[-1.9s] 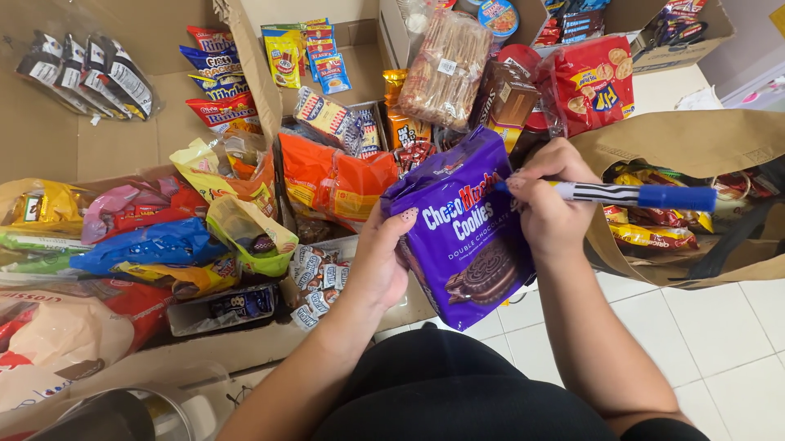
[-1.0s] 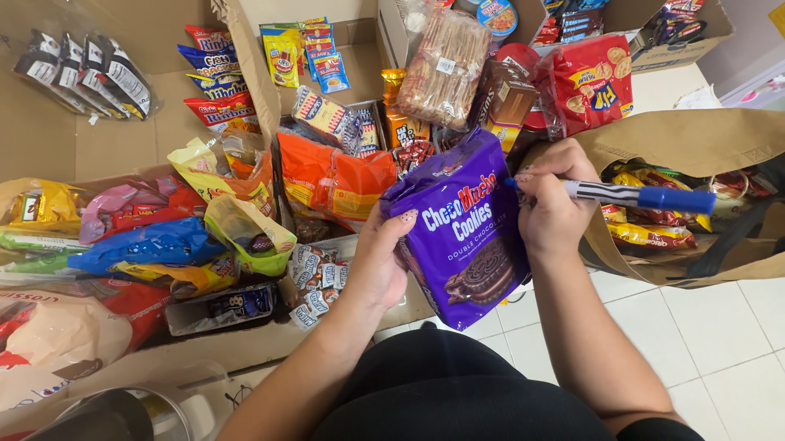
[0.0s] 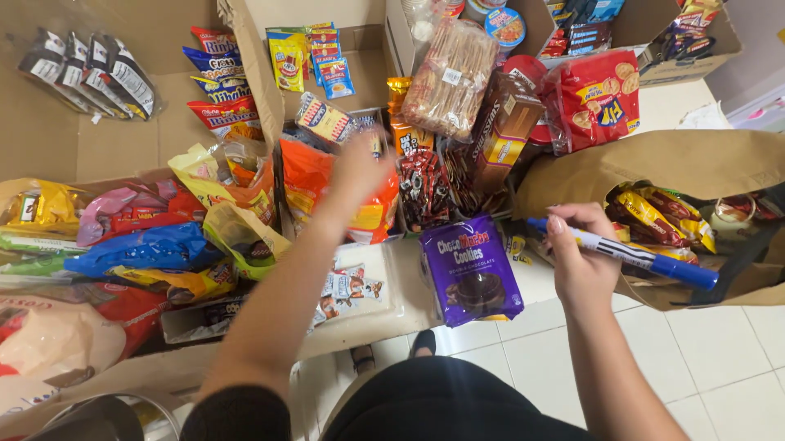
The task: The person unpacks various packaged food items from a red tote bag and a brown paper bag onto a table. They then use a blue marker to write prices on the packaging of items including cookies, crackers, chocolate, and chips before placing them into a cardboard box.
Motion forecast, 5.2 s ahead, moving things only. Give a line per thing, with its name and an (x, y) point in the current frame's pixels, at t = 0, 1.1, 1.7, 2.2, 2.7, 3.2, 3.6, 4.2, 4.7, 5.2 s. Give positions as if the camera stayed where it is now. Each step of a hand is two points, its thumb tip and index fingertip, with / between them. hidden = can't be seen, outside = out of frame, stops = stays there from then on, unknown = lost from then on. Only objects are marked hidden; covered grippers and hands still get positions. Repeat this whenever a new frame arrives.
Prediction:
blue marker: (623, 252) (550, 188) (521, 156) (616, 246) (660, 277) (659, 279) (670, 263) (671, 246) (690, 225) (688, 223)
SkyFlakes cracker pack: (326, 121) (409, 127) (467, 256) (473, 240) (490, 240) (485, 238) (485, 237) (484, 232) stops
left hand: (391, 156)/(381, 138) (384, 177)/(308, 113) (428, 214)/(435, 132) (450, 250)/(431, 204) (459, 263)/(434, 199) (456, 259)/(431, 199) (453, 259)/(429, 199) (447, 252)/(426, 200) stops
right hand: (553, 223)/(555, 218) (524, 172)/(542, 142) (473, 212)/(483, 111) (534, 215)/(537, 202) (530, 251)/(542, 247) (531, 246)/(541, 243) (539, 239)/(549, 240) (545, 228)/(552, 226) (574, 210)/(577, 212) (576, 209)/(579, 212)

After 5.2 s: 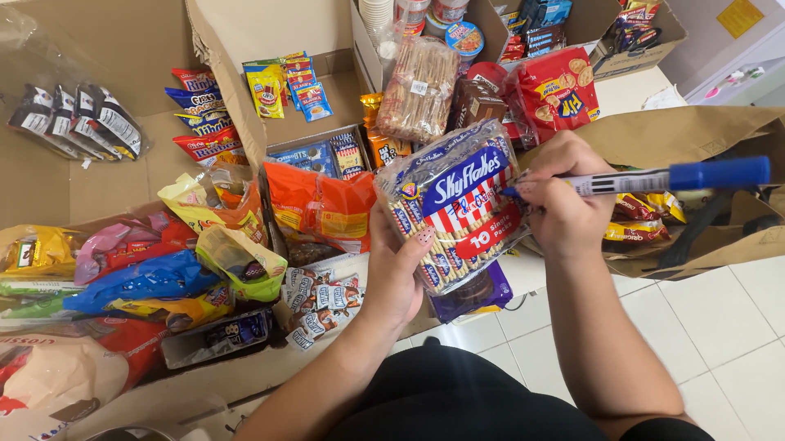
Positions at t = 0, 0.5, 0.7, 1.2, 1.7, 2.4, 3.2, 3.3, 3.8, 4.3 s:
blue marker: (635, 183) (634, 180) (633, 180) (625, 143) (470, 90) (535, 61) (521, 107) (536, 109) (556, 215) (563, 249)
SkyFlakes cracker pack: (454, 206) (452, 206) (452, 208) (418, 244) (447, 256) (451, 266) stops
brown Swiss Miss box: (481, 104) (481, 104) (481, 104) (481, 104) (469, 138) (503, 79) (411, 164) (410, 167) (423, 160) (426, 159)
left hand: (427, 234)/(406, 191) (426, 233)/(405, 191) (427, 236)/(404, 191) (386, 249)/(378, 223) (420, 261)/(401, 242) (404, 238)/(371, 204) (368, 166)/(354, 131) (361, 171)/(346, 136) (358, 189)/(340, 157) (367, 190)/(343, 154)
right hand: (540, 184)/(543, 187) (537, 182)/(544, 183) (541, 181)/(550, 182) (609, 102)/(582, 107) (459, 70)/(481, 61) (509, 84)/(542, 38) (486, 154)/(505, 82) (488, 146)/(527, 75) (482, 209)/(482, 196) (453, 231)/(463, 228)

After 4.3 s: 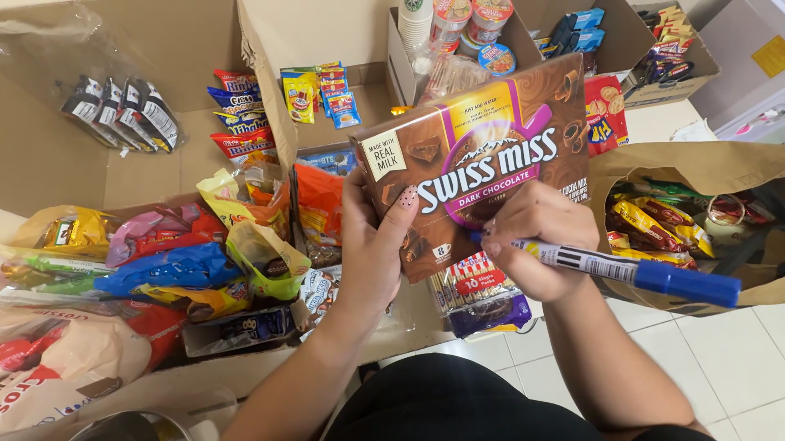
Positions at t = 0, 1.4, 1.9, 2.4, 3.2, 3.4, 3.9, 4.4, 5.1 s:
blue marker: (604, 265) (630, 251) (624, 248) (640, 247) (662, 231) (666, 230) (673, 216) (681, 225) outside
brown Swiss Miss box: (476, 168) (471, 163) (472, 162) (472, 158) (469, 161) (469, 160) (469, 160) (414, 146) (746, 10)
left hand: (408, 195)/(384, 160) (406, 195)/(381, 160) (403, 193)/(382, 160) (402, 192)/(381, 159) (399, 192)/(380, 161) (397, 192)/(380, 162) (400, 193)/(378, 161) (386, 182)/(344, 142) (671, 64)/outside
right hand: (490, 240)/(501, 238) (515, 222)/(523, 218) (520, 212)/(529, 207) (542, 204)/(547, 205) (556, 201)/(561, 198) (566, 201)/(571, 195) (581, 197)/(579, 193) (652, 185)/(645, 172) (754, 45)/outside

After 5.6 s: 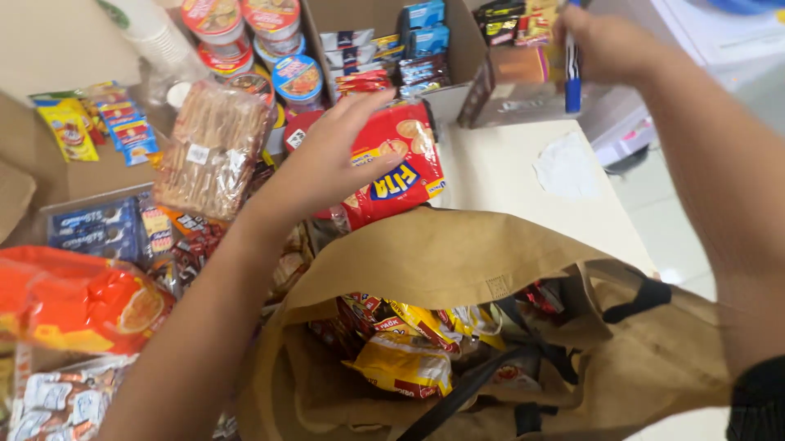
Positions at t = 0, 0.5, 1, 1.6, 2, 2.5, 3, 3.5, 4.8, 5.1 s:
blue marker: (573, 59) (507, 132) (611, 116) (353, 191) (106, 355) (180, 387) (194, 436) (251, 361) outside outside
brown Swiss Miss box: (521, 88) (491, 142) stops
red Fita cracker pack: (386, 165) (389, 169) (390, 165) (231, 114) (65, 340) (125, 355) (169, 395) (184, 362) (99, 391) (97, 392)
left hand: (394, 162)/(385, 94) (327, 171)/(306, 142) (378, 146)/(353, 127) (137, 231)/(151, 176) outside outside outside outside outside outside
right hand: (561, 81)/(562, 42) (509, 135)/(506, 113) (575, 139)/(606, 93) (301, 199)/(344, 137) (97, 375)/(48, 307) (151, 404)/(161, 345) outside/(199, 375) (204, 306)/(228, 320) outside outside

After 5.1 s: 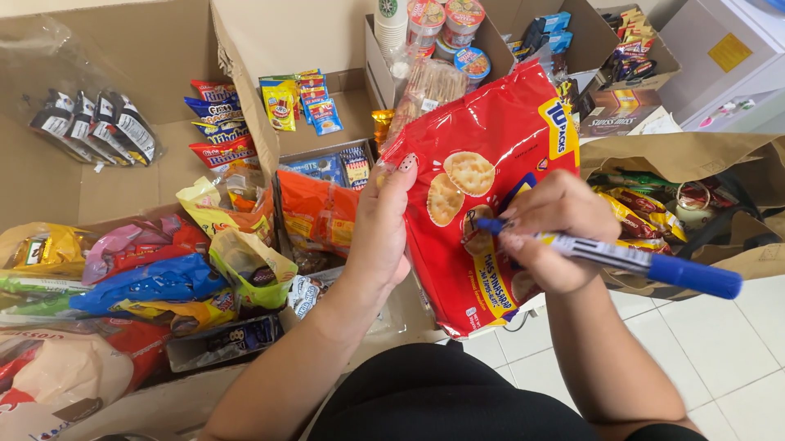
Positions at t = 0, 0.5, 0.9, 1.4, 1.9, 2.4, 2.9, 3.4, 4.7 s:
blue marker: (607, 254) (621, 250) (639, 248) (633, 237) (645, 230) (652, 227) (656, 217) (714, 213) (721, 150)
red Fita cracker pack: (485, 198) (483, 198) (483, 196) (480, 198) (475, 199) (474, 200) (476, 200) (338, 176) (465, 151)
left hand: (406, 167)/(421, 151) (404, 166)/(421, 149) (404, 166)/(421, 150) (403, 168)/(422, 151) (396, 170)/(414, 152) (395, 170)/(413, 151) (398, 171)/(414, 154) (261, 167)/(277, 146) (473, 129)/(464, 123)
right hand: (513, 232)/(521, 226) (528, 225)/(540, 221) (544, 218)/(556, 212) (545, 210)/(555, 207) (555, 205)/(563, 200) (564, 203)/(571, 200) (576, 194)/(580, 195) (720, 188)/(683, 166) (676, 135)/(709, 123)

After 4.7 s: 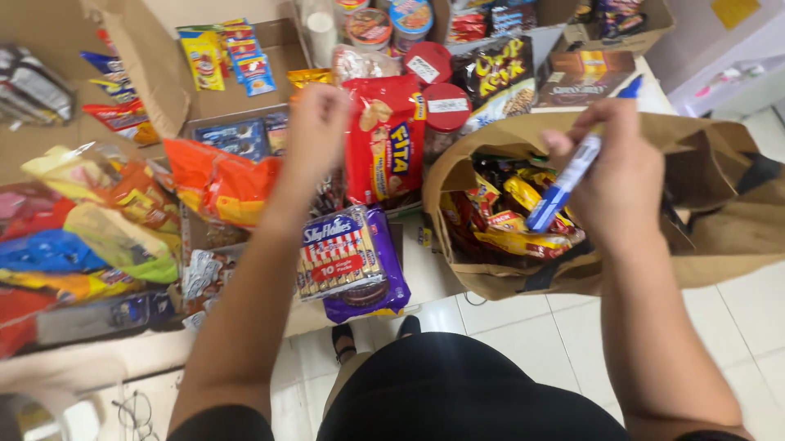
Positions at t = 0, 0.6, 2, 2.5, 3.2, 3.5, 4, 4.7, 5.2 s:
blue marker: (579, 162) (440, 119) hidden (275, 169) (275, 169) hidden hidden hidden hidden
SkyFlakes cracker pack: (336, 254) (336, 254) (336, 254) (340, 252) (211, 220) (34, 168) outside (4, 174) (27, 182)
pink wafer snack bag: (31, 211) (31, 211) (31, 211) (31, 211) (31, 211) (31, 211) (36, 200) outside outside
blue snack bag: (49, 252) (49, 252) (49, 252) (49, 252) (49, 252) (49, 252) (49, 252) outside outside
left hand: (353, 107)/(345, 100) (326, 241)/(332, 238) (213, 186)/(211, 175) (314, 220)/(315, 221) (183, 193)/(183, 186) (21, 165)/(1, 161) (76, 209)/(48, 178) (73, 204)/(82, 209) outside
right hand: (550, 135)/(588, 123) (413, 100)/(397, 103) (307, 165)/(324, 155) (366, 204)/(376, 202) (270, 239)/(256, 184) (146, 209)/(100, 115) outside (55, 192)/(28, 150) (77, 200)/(42, 169)

